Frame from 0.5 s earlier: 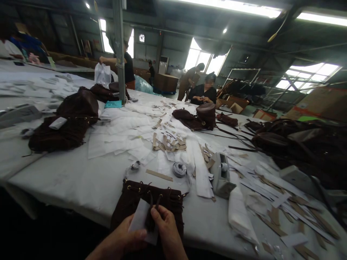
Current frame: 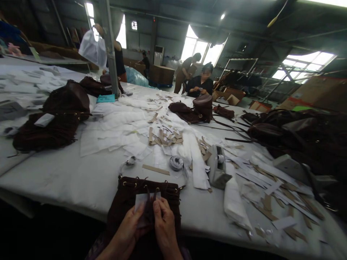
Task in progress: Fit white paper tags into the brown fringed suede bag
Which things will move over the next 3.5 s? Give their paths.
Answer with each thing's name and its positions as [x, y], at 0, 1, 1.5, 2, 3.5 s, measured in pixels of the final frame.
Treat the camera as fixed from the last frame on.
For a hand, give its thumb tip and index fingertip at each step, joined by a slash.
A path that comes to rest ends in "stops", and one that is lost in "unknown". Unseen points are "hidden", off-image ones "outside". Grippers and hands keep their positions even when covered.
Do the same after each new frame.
white paper tag: [146, 204] [142, 208] [140, 211] [136, 213] [142, 216]
brown fringed suede bag: [144, 213] [142, 223] [140, 223] [128, 220] [137, 224]
left hand: [146, 203]/[151, 201] [147, 207]/[147, 204] [146, 207]/[145, 215] [139, 217]/[135, 216] [136, 229]/[142, 215]
right hand: [156, 201]/[148, 201] [151, 205]/[149, 208] [147, 204]/[145, 208] [140, 209]/[142, 210] [145, 202]/[146, 214]

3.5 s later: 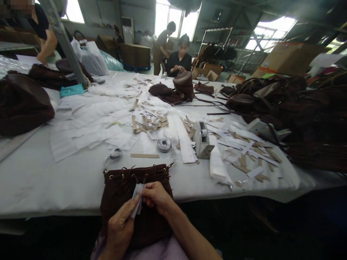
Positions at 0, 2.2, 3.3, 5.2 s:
brown fringed suede bag: [137, 206] [134, 198] stops
left hand: [135, 211]/[139, 198] [143, 194]/[144, 203] [137, 195]/[140, 198] [143, 197]/[146, 203]
right hand: [138, 187]/[141, 196] [209, 150]/[207, 158] [140, 188]/[145, 198] [208, 151]/[208, 160]

